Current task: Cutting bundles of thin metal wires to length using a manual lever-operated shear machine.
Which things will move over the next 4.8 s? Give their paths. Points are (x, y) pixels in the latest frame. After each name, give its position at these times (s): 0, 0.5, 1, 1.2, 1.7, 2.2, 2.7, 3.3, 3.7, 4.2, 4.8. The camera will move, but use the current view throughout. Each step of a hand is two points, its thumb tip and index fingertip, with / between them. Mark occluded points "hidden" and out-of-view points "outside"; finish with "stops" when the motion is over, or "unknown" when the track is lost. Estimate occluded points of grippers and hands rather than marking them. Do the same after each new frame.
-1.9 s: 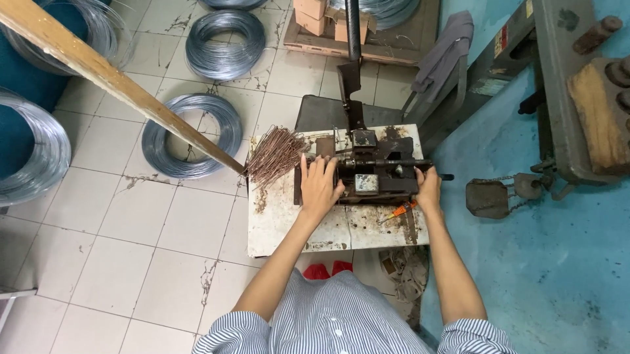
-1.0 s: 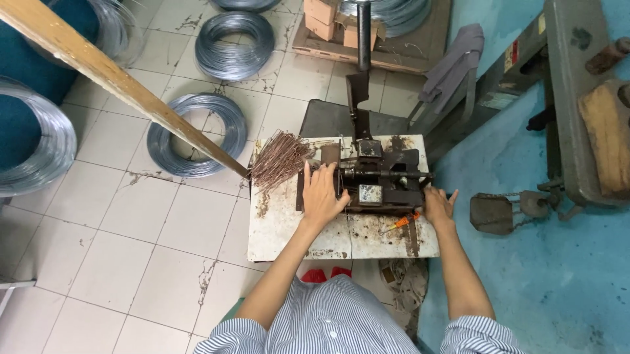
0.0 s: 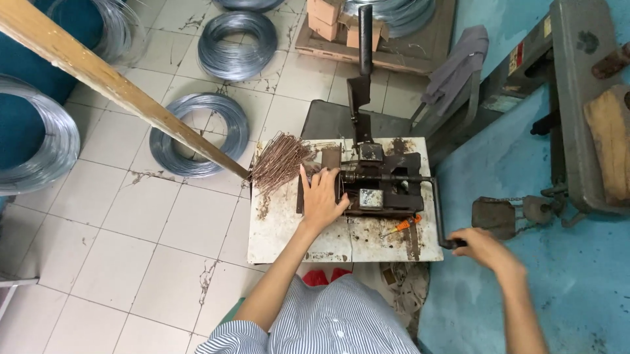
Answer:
black crank handle: (439, 220) (427, 200) (433, 193) (433, 193) (433, 193) (433, 193) (433, 193) (433, 194) (421, 208) (466, 174) (425, 182)
black metal lever arm: (363, 78) (363, 78) (363, 78) (365, 78) (375, 97) (375, 192) (377, 200) (377, 205) (377, 202) (375, 191) (374, 194)
left hand: (347, 191)/(337, 170) (344, 197)/(340, 165) (345, 199)/(339, 167) (347, 196)/(337, 168) (346, 195)/(335, 171) (349, 212)/(336, 171) (354, 197)/(349, 170) (424, 248)/(425, 233) (423, 241)/(416, 234) (421, 240)/(406, 241) (421, 236)/(405, 241)
right hand: (453, 255)/(447, 239) (422, 217)/(422, 212) (411, 78)/(413, 76) (368, 18)/outside (370, 75)/(374, 66) (375, 254)/(372, 233) (373, 250)/(374, 243) (433, 205)/(442, 180) (430, 225)/(433, 221) (492, 186)/(490, 180) (429, 188)/(427, 175)

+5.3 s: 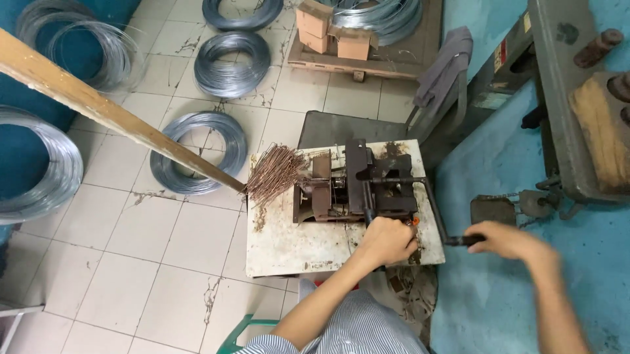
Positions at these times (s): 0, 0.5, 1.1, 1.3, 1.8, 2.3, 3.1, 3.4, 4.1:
black crank handle: (438, 218) (421, 145) (423, 216) (440, 213) (435, 141) (421, 177) (453, 167) (424, 138) (425, 218)
left hand: (414, 242)/(398, 248) (416, 243)/(396, 248) (413, 241)/(396, 247) (416, 244)/(392, 248) (415, 243)/(394, 251) (411, 242)/(398, 245) (418, 245)/(394, 248) (414, 245)/(395, 248) (414, 244)/(408, 237)
right hand: (476, 255)/(466, 247) (436, 125)/(436, 118) (444, 248)/(437, 238) (482, 244)/(474, 248) (467, 125)/(465, 113) (426, 177)/(421, 164) (497, 171)/(485, 173) (443, 122)/(441, 109) (445, 247)/(444, 241)

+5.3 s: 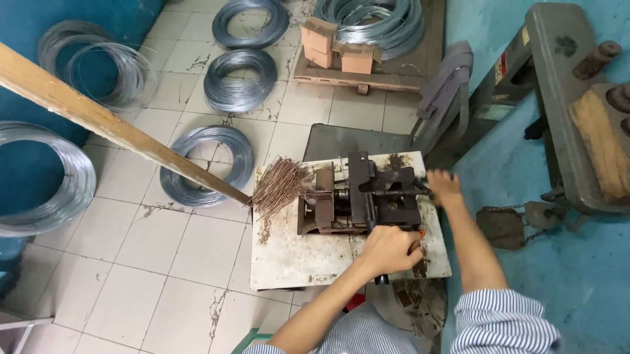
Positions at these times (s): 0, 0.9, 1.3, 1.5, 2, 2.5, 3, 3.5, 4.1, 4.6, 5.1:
black crank handle: (422, 187) (440, 152) (426, 195) (424, 196) (437, 198) (437, 198) (437, 198) (437, 198) (437, 198) (437, 198) (427, 189)
black metal lever arm: (370, 206) (370, 204) (370, 205) (367, 204) (371, 203) (369, 202) (368, 205) (372, 205) (349, 102) (342, 97) (345, 98)
left hand: (417, 250)/(410, 252) (418, 249)/(408, 252) (421, 241)/(404, 249) (419, 238)/(403, 250) (415, 232)/(412, 223) (411, 233)/(408, 228) (396, 220)/(404, 218) (346, 197)/(354, 193) (334, 197)/(331, 183) (332, 197)/(326, 185) (344, 193)/(338, 180)
right hand: (429, 183)/(427, 174) (459, 132)/(465, 123) (429, 202)/(430, 194) (427, 203)/(430, 194) (412, 189)/(411, 176) (409, 184)/(407, 175) (388, 222)/(394, 210) (366, 248)/(371, 232) (337, 66)/(349, 66) (342, 81)/(348, 72) (431, 183)/(428, 172)

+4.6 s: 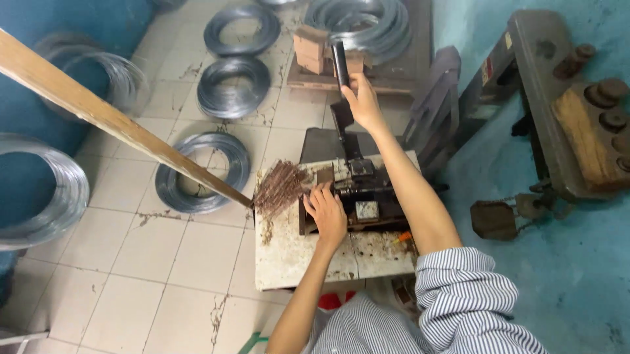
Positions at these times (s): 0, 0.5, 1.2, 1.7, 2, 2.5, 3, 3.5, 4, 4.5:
thin copper-colored wire piece: hidden hidden hidden hidden hidden hidden hidden (356, 179) (339, 183) (345, 180)
left hand: (336, 197)/(330, 185) (348, 192)/(342, 179) (380, 202)/(387, 183) (380, 202)/(386, 183) (379, 203)/(385, 184) (376, 203)/(385, 185) (357, 188)/(358, 177) (340, 196)/(338, 187) (333, 189)/(334, 180) (319, 191)/(320, 183)
right hand: (343, 86)/(348, 77) (429, 180)/(426, 169) (421, 180)/(415, 183) (427, 172)/(420, 183) (415, 176)/(418, 187) (423, 180)/(421, 181) (449, 182)/(428, 193) (364, 186)/(362, 180) (344, 193)/(345, 193) (373, 178)/(369, 176)

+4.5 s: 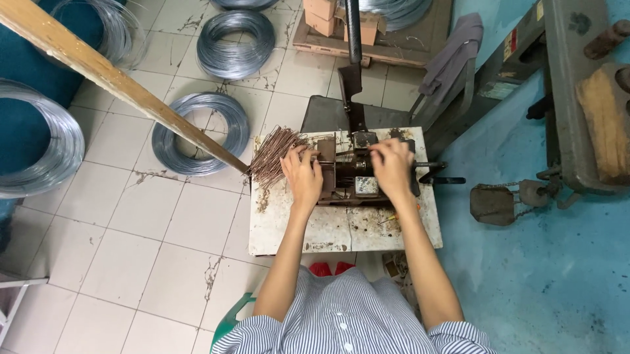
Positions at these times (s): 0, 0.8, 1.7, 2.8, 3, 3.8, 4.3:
thin copper-colored wire piece: (345, 153) (308, 170) (286, 179) hidden hidden hidden hidden
left hand: (316, 163)/(318, 155) (281, 179)/(275, 175) (285, 180)/(284, 182) (285, 154)/(279, 153) (285, 155)/(283, 153) (279, 177)/(279, 175) (286, 183)/(288, 180)
right hand: (373, 154)/(370, 151) (338, 176)/(332, 178) (292, 186)/(293, 180) (293, 191)/(291, 188) (292, 196)/(291, 191) (278, 204)/(286, 201) (283, 190)/(283, 186)

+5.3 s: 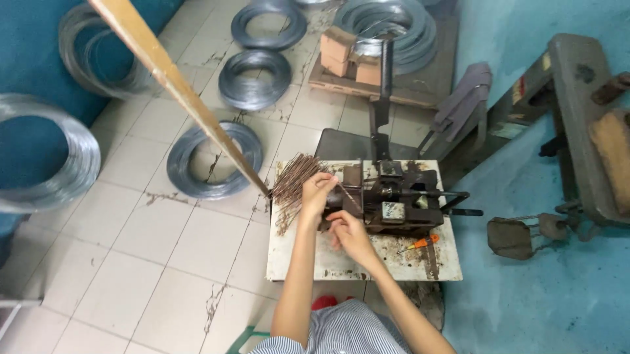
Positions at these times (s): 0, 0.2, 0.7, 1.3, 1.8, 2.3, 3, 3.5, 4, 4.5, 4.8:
thin copper-colored wire pieces: (346, 195) (368, 190) (390, 176) (385, 182) (384, 185) (378, 189) (373, 191) (373, 191) (385, 181) (378, 190) (375, 190)
left hand: (336, 177)/(333, 175) (358, 177)/(355, 176) (386, 191)/(383, 189) (367, 174)/(367, 171) (350, 182)/(354, 177) (350, 191)/(352, 184) (355, 190)/(356, 187) (357, 191)/(355, 188) (360, 180)/(362, 180) (353, 191)/(352, 188) (350, 192)/(349, 186)
right hand: (335, 226)/(327, 218) (373, 207)/(367, 203) (395, 180)/(398, 178) (409, 182)/(408, 184) (418, 183)/(416, 186) (407, 188)/(405, 190) (389, 196)/(392, 197) (391, 194)/(396, 194) (412, 183)/(411, 179) (402, 194)/(401, 191) (397, 194)/(397, 192)

